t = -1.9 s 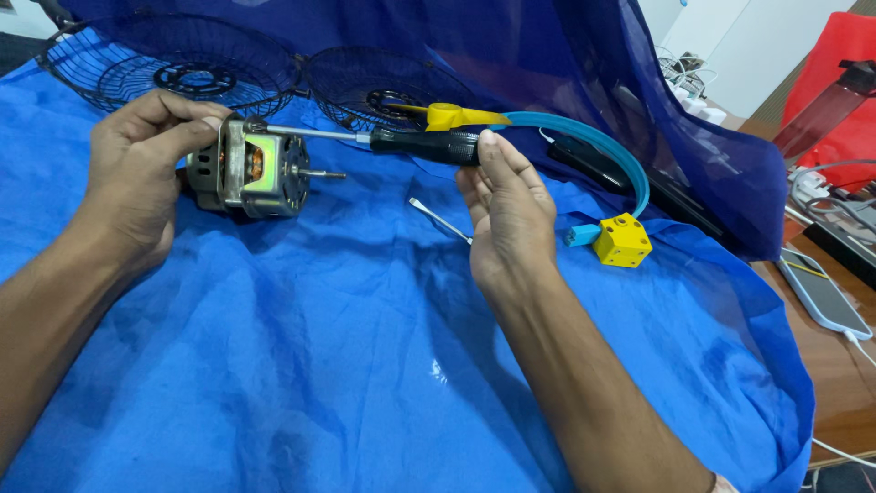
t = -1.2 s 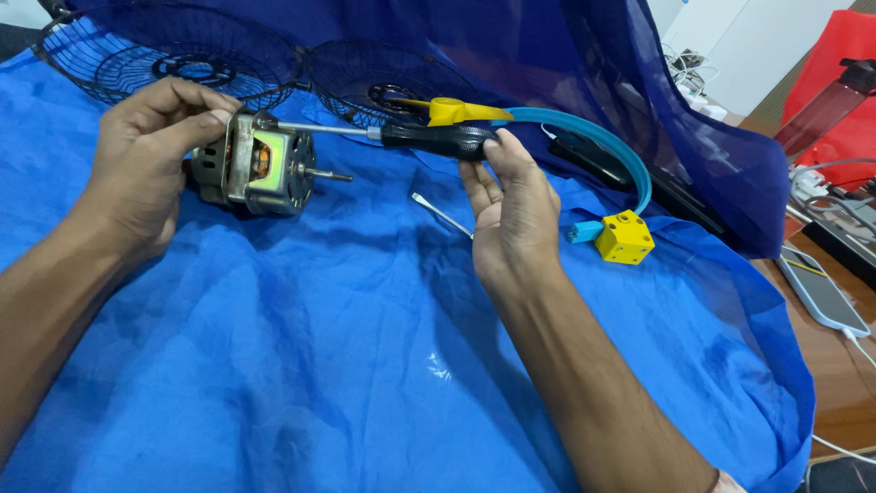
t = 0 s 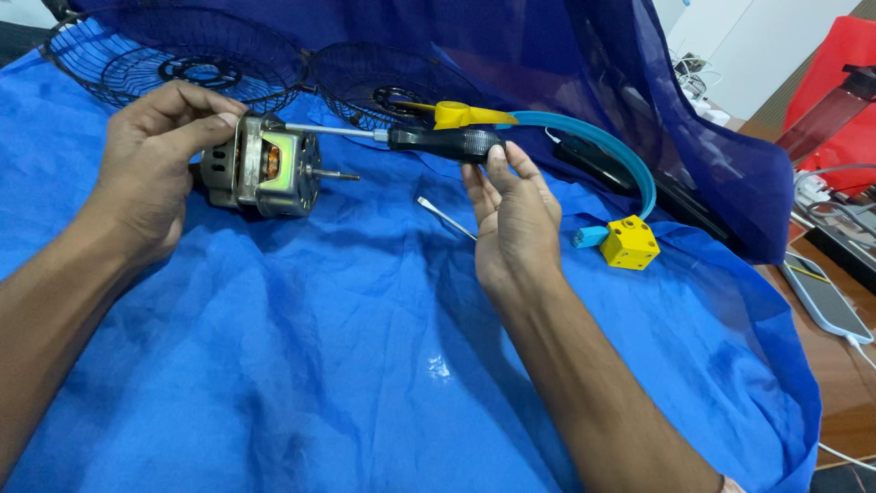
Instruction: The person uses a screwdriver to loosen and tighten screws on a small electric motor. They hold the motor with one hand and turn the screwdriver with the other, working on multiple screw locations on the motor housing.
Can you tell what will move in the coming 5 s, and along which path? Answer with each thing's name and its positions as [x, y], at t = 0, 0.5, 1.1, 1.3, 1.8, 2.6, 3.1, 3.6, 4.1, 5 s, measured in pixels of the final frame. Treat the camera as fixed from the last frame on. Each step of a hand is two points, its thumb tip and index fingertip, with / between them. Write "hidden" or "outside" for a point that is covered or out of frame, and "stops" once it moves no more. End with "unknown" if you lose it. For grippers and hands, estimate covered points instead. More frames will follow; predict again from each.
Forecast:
right hand: [497, 148]/[495, 140] [500, 152]/[501, 136] [503, 140]/[497, 143] [502, 138]/[498, 130] [489, 150]/[501, 137] [502, 152]/[500, 137] [498, 145]/[490, 148] [501, 150]/[495, 154] [501, 149]/[497, 158] [499, 148]/[500, 151]

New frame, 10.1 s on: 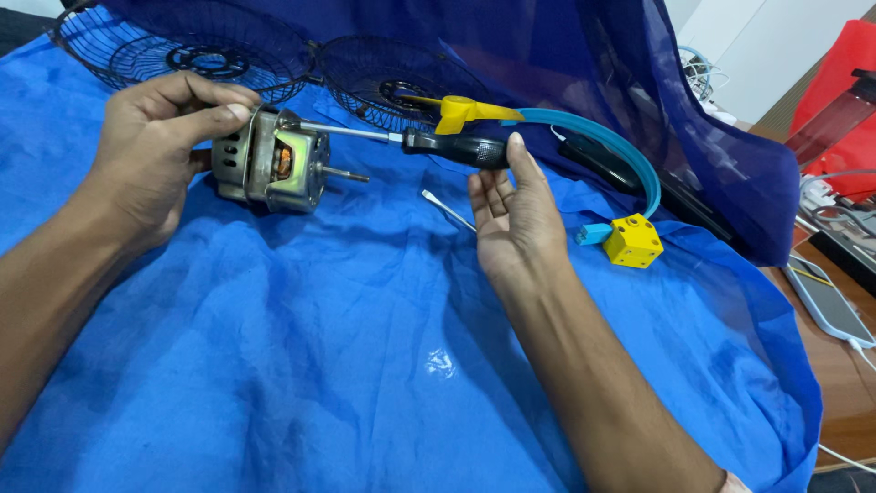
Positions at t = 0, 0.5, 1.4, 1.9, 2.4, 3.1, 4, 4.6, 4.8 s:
large black-handled screwdriver: [411, 141] [409, 179] [408, 155] [409, 163] [417, 163] [415, 164] [417, 172] [414, 167] [419, 161]
left hand: [240, 113]/[243, 108] [245, 119]/[247, 111] [241, 115]/[246, 106] [244, 110]/[246, 105] [252, 116]/[257, 109] [250, 110]/[252, 106] [253, 114]/[258, 109] stops
right hand: [515, 140]/[507, 147] [488, 141]/[477, 150] [491, 139]/[476, 183] [472, 147]/[471, 191] [493, 146]/[478, 191] [480, 162]/[463, 172] [460, 164]/[452, 190] [475, 156]/[452, 184] [473, 162]/[471, 145]

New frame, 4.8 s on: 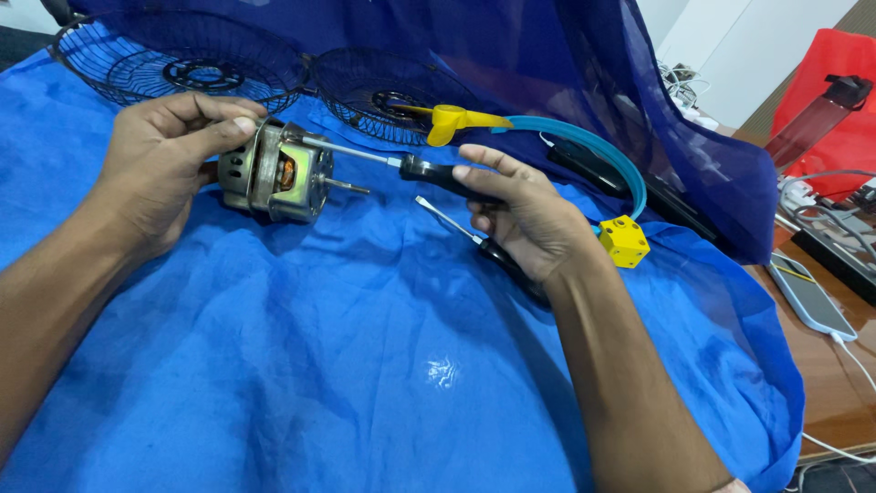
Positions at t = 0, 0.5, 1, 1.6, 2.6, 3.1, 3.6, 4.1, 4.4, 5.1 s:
right hand: [462, 168]/[460, 151] [467, 163]/[461, 153] [465, 154]/[454, 149] [464, 166]/[456, 154] [476, 161]/[455, 158] [470, 163]/[462, 165] [477, 155]/[464, 178] [469, 165]/[454, 205] [462, 178]/[466, 141] [442, 157]/[438, 181]

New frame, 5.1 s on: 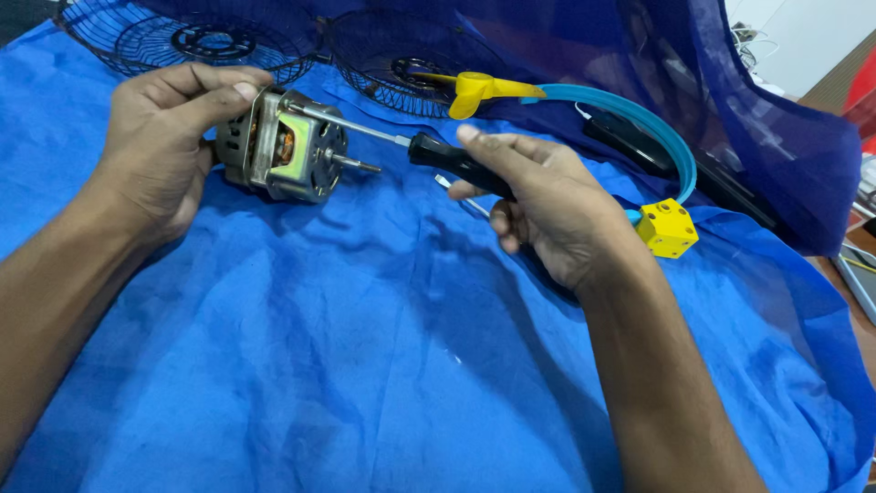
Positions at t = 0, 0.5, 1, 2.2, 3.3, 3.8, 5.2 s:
large black-handled screwdriver: [419, 148] [427, 138] [428, 138] [429, 152] [439, 155] [438, 149] [439, 140]
left hand: [247, 91]/[256, 90] [251, 92]/[255, 94] [252, 92]/[259, 93] [257, 94]/[258, 99] [264, 102]/[269, 94] stops
right hand: [469, 135]/[463, 162] [488, 132]/[483, 146] [486, 138]/[480, 133] [494, 139]/[474, 171] [505, 135]/[483, 177] [495, 153]/[483, 161] [516, 146]/[513, 137]

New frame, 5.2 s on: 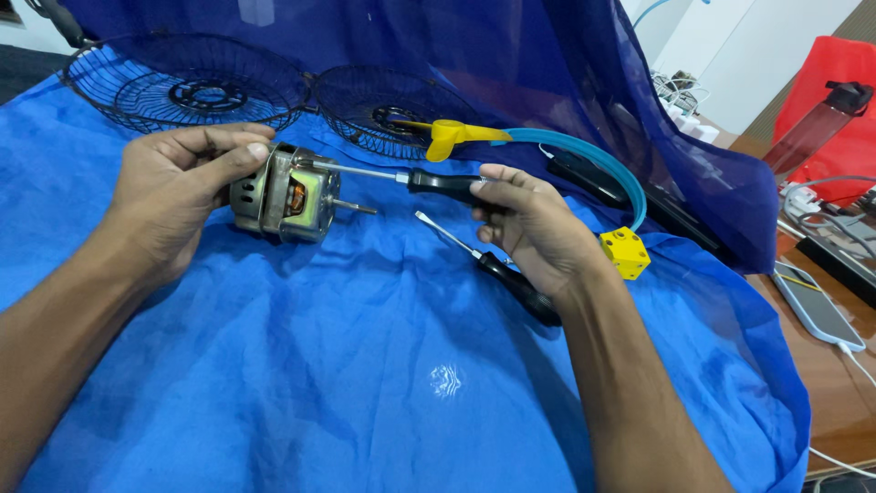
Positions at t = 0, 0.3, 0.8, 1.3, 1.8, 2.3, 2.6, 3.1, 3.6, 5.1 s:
right hand: [485, 184]/[482, 176] [477, 171]/[463, 205] [472, 171]/[454, 205] [481, 159]/[474, 202] [481, 182]/[468, 224] [482, 151]/[470, 193] [477, 191]/[471, 171] [482, 180]/[483, 158] [480, 179]/[480, 167] [474, 182]/[469, 176]

